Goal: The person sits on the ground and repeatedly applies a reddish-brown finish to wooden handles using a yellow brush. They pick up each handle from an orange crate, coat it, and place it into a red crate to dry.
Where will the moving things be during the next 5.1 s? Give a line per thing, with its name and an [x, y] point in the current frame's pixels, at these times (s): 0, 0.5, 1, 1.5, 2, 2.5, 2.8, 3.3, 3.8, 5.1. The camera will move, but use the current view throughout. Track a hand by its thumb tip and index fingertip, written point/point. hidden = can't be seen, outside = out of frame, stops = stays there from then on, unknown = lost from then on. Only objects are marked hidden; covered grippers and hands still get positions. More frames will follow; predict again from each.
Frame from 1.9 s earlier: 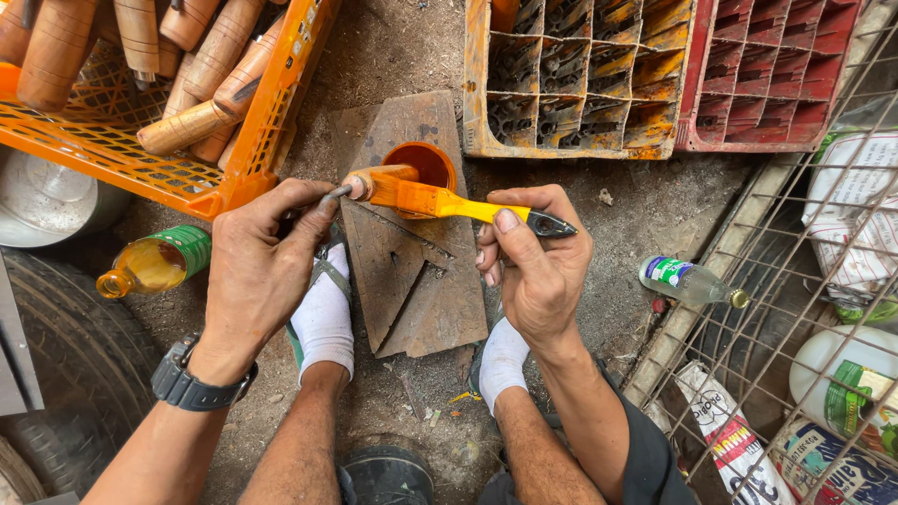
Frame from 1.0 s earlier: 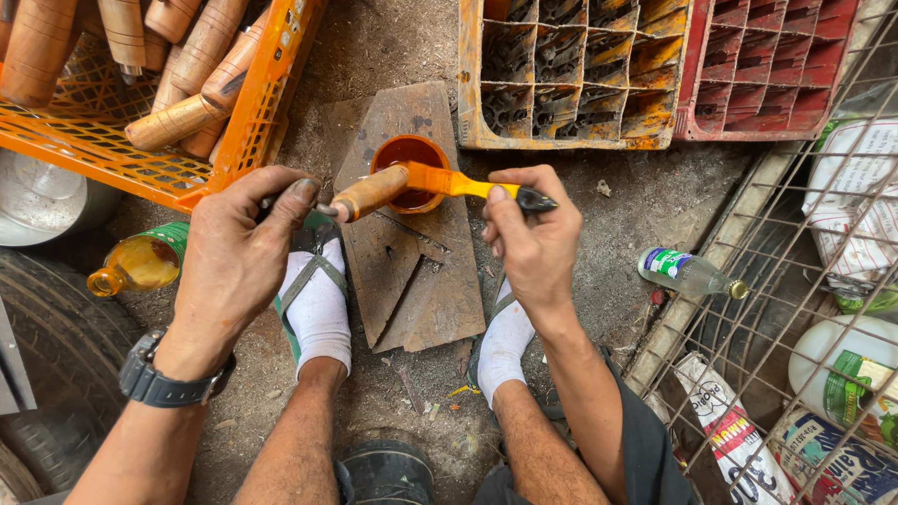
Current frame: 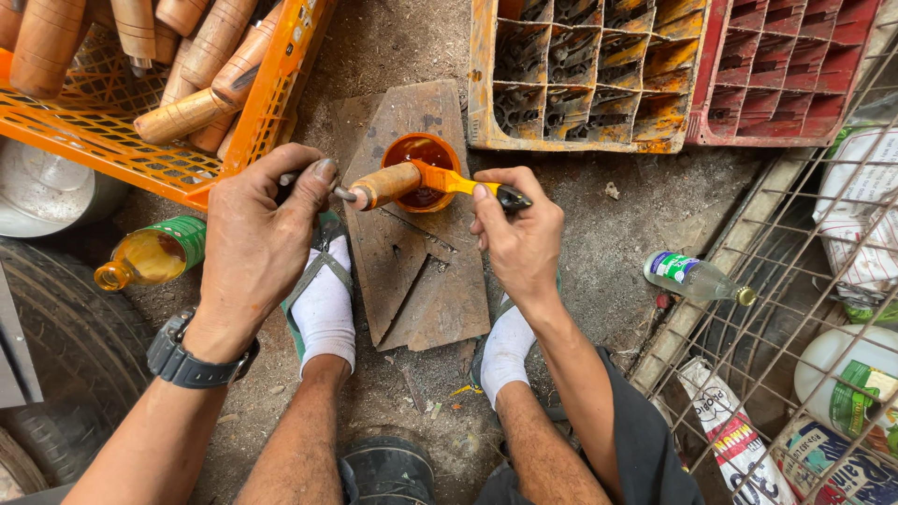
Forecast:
yellow paintbrush: [470, 187] [482, 203] [492, 202] [498, 201] [499, 201] [482, 179] [456, 174] [477, 196] [478, 200] [458, 182]
left hand: [327, 169]/[328, 170] [346, 161]/[340, 159] [346, 157]/[340, 156] [353, 161]/[347, 152] [354, 162]/[350, 153] [353, 154]/[339, 134] [350, 151]/[336, 135] [361, 157]/[351, 144] [365, 160]/[356, 147] [361, 193]/[385, 168]
right hand: [478, 189]/[476, 180] [522, 209]/[513, 197] [542, 207]/[532, 191] [542, 202]/[533, 189] [544, 201]/[535, 189] [495, 183]/[493, 176] [458, 173]/[463, 165] [496, 197]/[489, 187] [520, 199]/[509, 186] [468, 179]/[466, 175]

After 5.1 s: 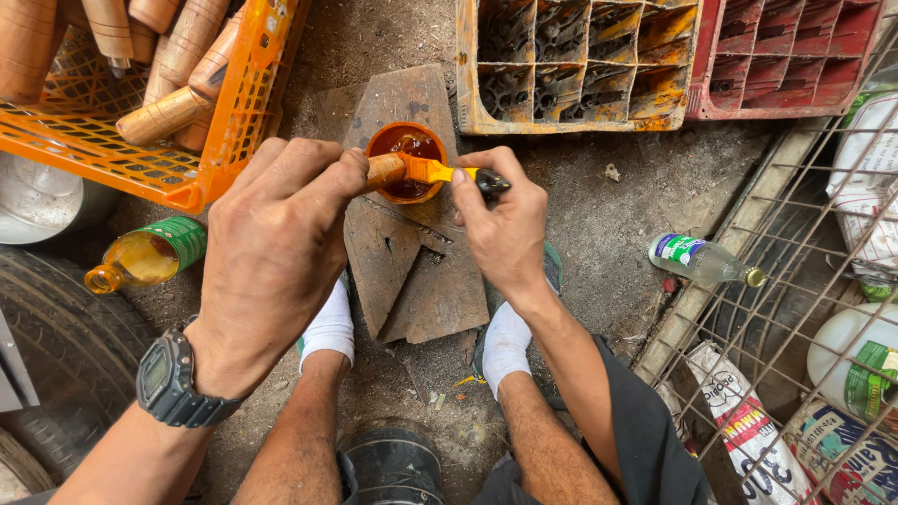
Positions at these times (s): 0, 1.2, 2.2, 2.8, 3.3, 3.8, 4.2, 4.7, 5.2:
yellow paintbrush: [449, 174] [466, 174] [452, 177] [446, 187] [463, 195] [463, 177] [472, 169] [457, 177] [494, 172]
wooden handle with metal hook: [379, 171] [384, 165] [371, 170] [362, 166] [361, 165] [367, 163] [368, 165] [373, 167] [372, 178]
left hand: [342, 190]/[365, 163] [333, 205]/[367, 182] [333, 272]/[360, 246] [343, 277]/[360, 255] [341, 279]/[355, 259] [341, 281]/[358, 258] [340, 279]/[357, 257] [341, 277]/[361, 252] [306, 179]/[328, 162]
right hand: [458, 171]/[456, 167] [496, 166]/[486, 162] [457, 179]/[463, 174] [458, 188]/[459, 185] [490, 198]/[482, 185] [508, 179]/[498, 167] [493, 165]/[487, 162] [463, 179]/[461, 171] [511, 175]/[510, 168]

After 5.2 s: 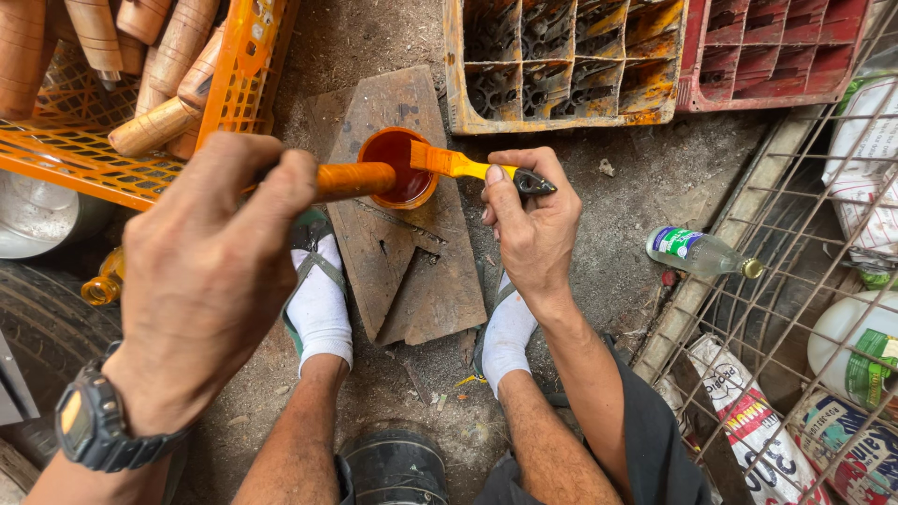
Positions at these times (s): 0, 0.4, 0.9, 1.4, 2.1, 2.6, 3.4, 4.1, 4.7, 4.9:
yellow paintbrush: [477, 170] [473, 174] [471, 177] [469, 177] [462, 181] [468, 173] [465, 181] [441, 183] [458, 185] [465, 183]
wooden handle with metal hook: [344, 181] [323, 182] [324, 196] [320, 184] outside outside outside stops
wooden handle with metal hook: [202, 72] [202, 72] [202, 72] [202, 72] [202, 72] [202, 72] [202, 72] [157, 30] [313, 199] [279, 148]
left hand: [282, 184]/[302, 166] [213, 149]/[200, 140] [188, 150]/[190, 139] [156, 139]/[153, 140] outside outside outside [169, 44]/[155, 42] [318, 182]/[306, 95] [299, 143]/[301, 104]
right hand: [494, 173]/[493, 165] [490, 178]/[487, 171] [486, 180]/[483, 172] [483, 178]/[480, 171] [480, 181]/[474, 175] [485, 176]/[481, 170] [481, 180]/[478, 172] [466, 185]/[462, 177] [479, 185]/[476, 177] [481, 185]/[480, 177]

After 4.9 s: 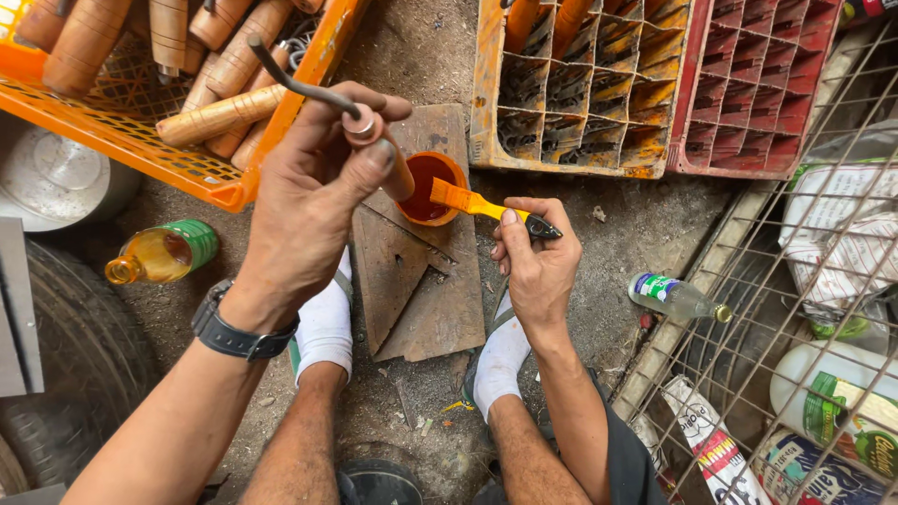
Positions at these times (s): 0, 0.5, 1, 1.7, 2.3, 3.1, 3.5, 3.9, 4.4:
yellow paintbrush: [494, 210] [481, 207] [471, 209] [471, 212] [485, 221] [489, 217] [485, 205] [471, 200] [491, 218]
wooden handle with metal hook: [382, 157] [413, 187] [407, 197] stops
left hand: [387, 156]/[388, 123] [413, 190]/[424, 165] [387, 209]/[361, 138] [368, 199]/[349, 162] [370, 203]/[354, 166] [372, 200]/[354, 165] [371, 202]/[353, 155] [379, 203]/[363, 153] [382, 206]/[369, 154]
right hand: [508, 214]/[507, 207] [484, 212]/[489, 203] [473, 215]/[479, 204] [472, 214]/[476, 205] [519, 226]/[510, 215] [525, 220]/[519, 210] [493, 204]/[494, 200] [475, 200]/[476, 194] [527, 217]/[516, 208]

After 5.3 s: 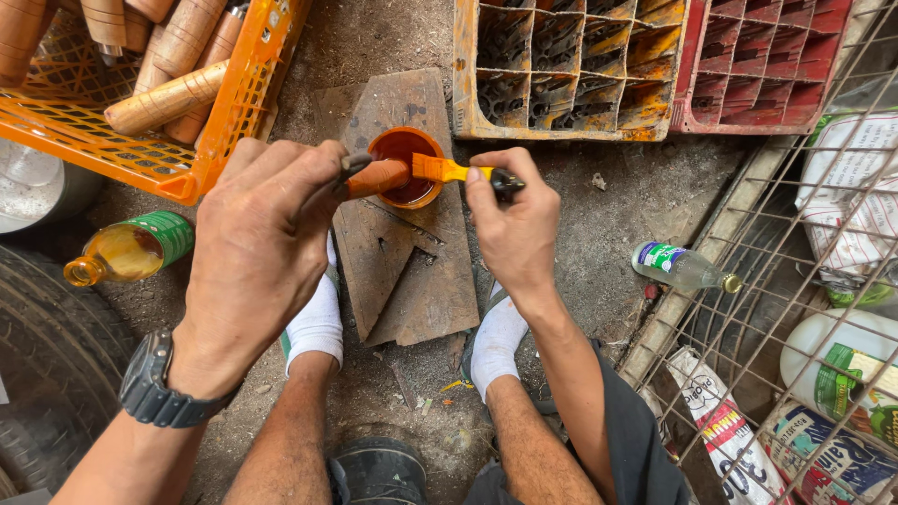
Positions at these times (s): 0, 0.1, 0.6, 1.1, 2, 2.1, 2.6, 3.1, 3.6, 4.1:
yellow paintbrush: [463, 173] [448, 171] [459, 184] [462, 182] [439, 180] [440, 180] [464, 196] [466, 189] [450, 175] [441, 177]
wooden handle with metal hook: [376, 177] [375, 176] [364, 176] [368, 173] [367, 159] [367, 158] [363, 170] [361, 167] [371, 165] [373, 167]
left hand: [337, 190]/[347, 155] [336, 193]/[349, 159] [327, 200]/[351, 175] [327, 195]/[354, 176] [372, 216]/[339, 200] [371, 217]/[341, 199] [377, 231]/[348, 217] [375, 226]/[347, 217] [317, 212]/[303, 203] [304, 211]/[307, 192]
right hand: [473, 171]/[473, 169] [457, 170]/[460, 166] [484, 185]/[479, 178] [502, 177]/[490, 170] [448, 179]/[450, 181] [450, 178]/[450, 178] [502, 197]/[493, 188] [510, 189]/[501, 182] [456, 176]/[461, 174] [445, 179]/[449, 172]

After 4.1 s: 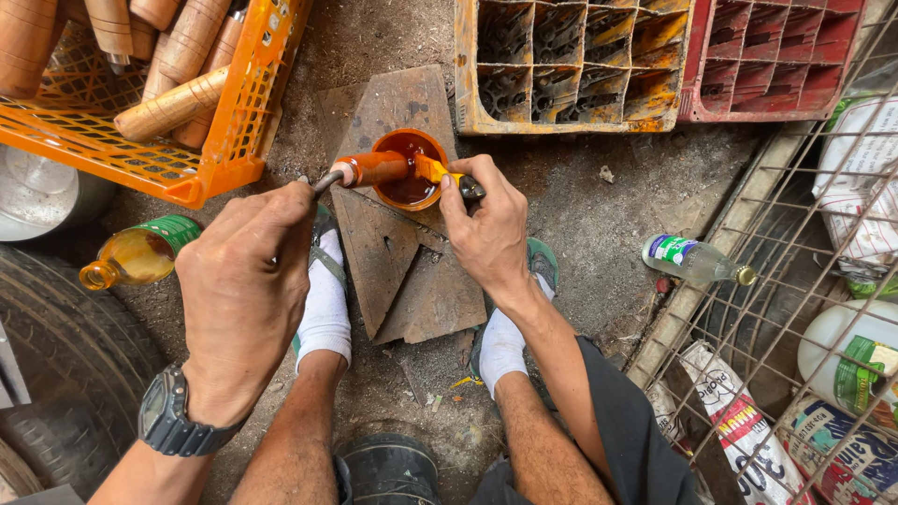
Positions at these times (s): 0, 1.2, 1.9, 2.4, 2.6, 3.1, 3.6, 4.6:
yellow paintbrush: [443, 175] [469, 188] [466, 201] [475, 192] [493, 189] [489, 191] [480, 193] [477, 199]
wooden handle with metal hook: [372, 168] [364, 167] [366, 164] [359, 166] [349, 153] [372, 164] outside outside
left hand: [304, 214]/[306, 195] [306, 217]/[314, 199] [328, 218]/[324, 203] [314, 195]/[310, 172] [271, 204]/[258, 179] [298, 209]/[281, 188] [438, 10]/outside outside
right hand: [448, 177]/[451, 170] [519, 190]/[510, 179] [508, 205]/[501, 195] [507, 194]/[503, 190] [521, 187]/[516, 184] [512, 190]/[508, 187] [499, 197]/[495, 193] [498, 199]/[494, 195]

